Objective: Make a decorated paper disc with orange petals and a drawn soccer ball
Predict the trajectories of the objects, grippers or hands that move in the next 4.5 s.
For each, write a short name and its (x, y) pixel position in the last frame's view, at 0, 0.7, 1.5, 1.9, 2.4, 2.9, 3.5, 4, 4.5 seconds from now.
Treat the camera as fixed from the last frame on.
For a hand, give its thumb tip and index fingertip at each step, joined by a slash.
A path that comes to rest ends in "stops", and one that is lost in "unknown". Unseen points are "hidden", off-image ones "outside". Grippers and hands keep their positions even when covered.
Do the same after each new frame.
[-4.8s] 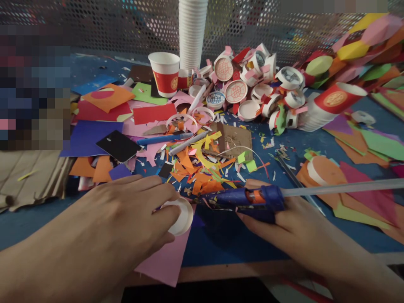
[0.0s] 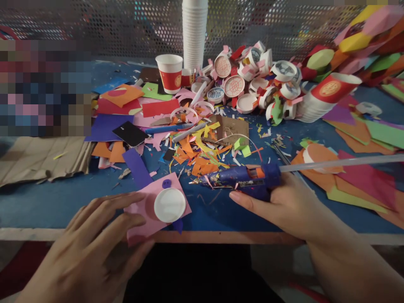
blue hot glue gun: (245, 179) (252, 194) (251, 203) (249, 203) (246, 197) (244, 193) (243, 190) (252, 191) (268, 183)
right hand: (232, 190)/(226, 184) (241, 202)/(240, 206) (246, 211)/(255, 217) (247, 210)/(251, 215) (248, 205)/(253, 212) (245, 203)/(247, 210) (246, 202)/(243, 209) (243, 202)/(252, 214) (248, 195)/(248, 198)

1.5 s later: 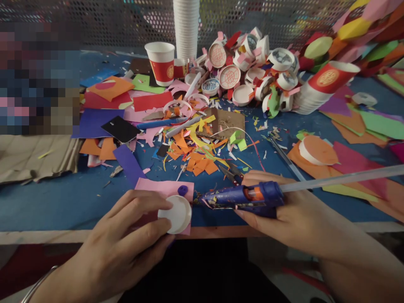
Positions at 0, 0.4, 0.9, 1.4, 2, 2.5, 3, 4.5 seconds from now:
blue hot glue gun: (246, 198) (244, 197) (242, 191) (239, 188) (239, 185) (248, 185) (264, 177) (266, 173)
white cup-base craft on pink paper: (168, 210) (168, 210) (168, 209) (168, 209) (168, 209) (168, 210) hidden (170, 195)
right hand: (242, 205)/(251, 212) (243, 204)/(247, 209) (243, 199)/(249, 207) (241, 197)/(243, 204) (242, 197)/(238, 204) (239, 197)/(248, 209) (243, 190)/(243, 192) (246, 188)/(239, 181)

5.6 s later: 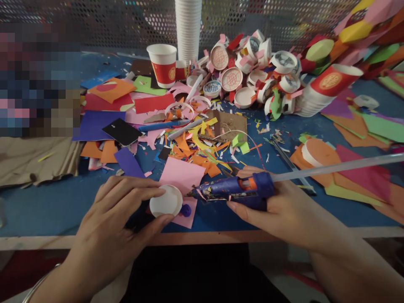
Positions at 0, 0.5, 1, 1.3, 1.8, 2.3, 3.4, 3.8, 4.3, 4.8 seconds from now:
blue hot glue gun: (240, 189) (237, 189) (236, 186) (234, 185) (230, 181) (225, 179) (288, 177) (289, 180) stops
left hand: (163, 204)/(166, 196) (164, 205)/(164, 195) (164, 205)/(164, 197) (165, 206)/(164, 196) (164, 206)/(164, 196) (165, 206)/(165, 197) (185, 212)/(157, 167) (189, 205)/(167, 154) (171, 169)/(174, 145) (178, 164)/(177, 157)
right hand: (231, 200)/(236, 206) (231, 199)/(239, 209) (230, 197)/(233, 202) (229, 195)/(235, 203) (226, 191)/(234, 203) (222, 189)/(228, 199) (257, 188)/(250, 191) (259, 190)/(250, 192) (260, 192)/(252, 199) (262, 189)/(253, 191)

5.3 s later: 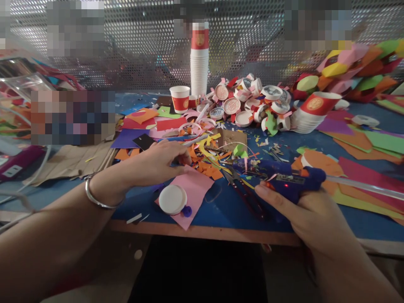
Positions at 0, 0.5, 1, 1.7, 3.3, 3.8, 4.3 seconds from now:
blue hot glue gun: (285, 177) (287, 176) (293, 172) (289, 176) (299, 174) (295, 175) (291, 176)
white cup-base craft on pink paper: (182, 196) (189, 190) (203, 192) (204, 191) (175, 209) (196, 190) (207, 197)
left hand: (187, 168)/(187, 166) (191, 160)/(193, 160) (213, 156)/(217, 153) (191, 212)/(198, 213) (237, 218)/(234, 220) (230, 233)/(236, 237) (204, 205)/(210, 206)
right hand: (256, 187)/(254, 197) (258, 186)/(254, 189) (264, 181)/(260, 181) (257, 188)/(257, 188) (264, 182)/(266, 186) unknown

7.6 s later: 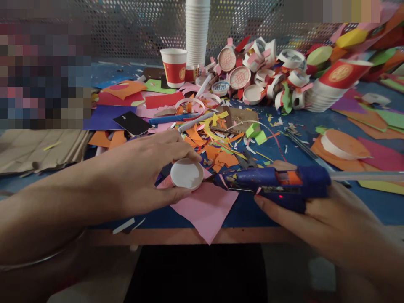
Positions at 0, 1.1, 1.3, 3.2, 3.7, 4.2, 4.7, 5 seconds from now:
blue hot glue gun: (278, 183) (277, 169) (278, 168) (376, 86) (351, 98) (330, 108) (304, 113) (304, 113)
right hand: (260, 195)/(265, 217) (255, 186)/(255, 202) (254, 185)/(253, 202) (325, 113)/(354, 129) unknown

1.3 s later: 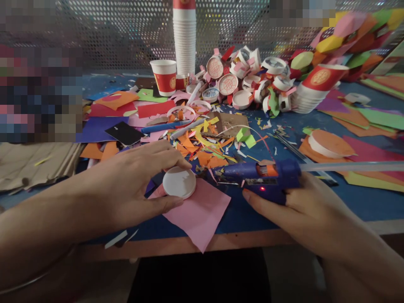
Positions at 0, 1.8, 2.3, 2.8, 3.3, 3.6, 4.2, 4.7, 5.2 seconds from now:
blue hot glue gun: (259, 176) (346, 93) (326, 105) (309, 114) (285, 120) stops
white cup-base craft on pink paper: (190, 198) (184, 199) (184, 199) (184, 199) (184, 199) (186, 201) (184, 176) (192, 159) (192, 155)
left hand: (180, 188)/(183, 180) (175, 123)/(168, 128) (153, 130)/(152, 132) (159, 135)/(160, 141) (161, 140)/(158, 146) (179, 189)/(176, 157) (176, 177)/(175, 149) (185, 166)/(174, 95) (180, 162)/(179, 144)
right hand: (246, 190)/(246, 207) (310, 116)/(338, 130) unknown

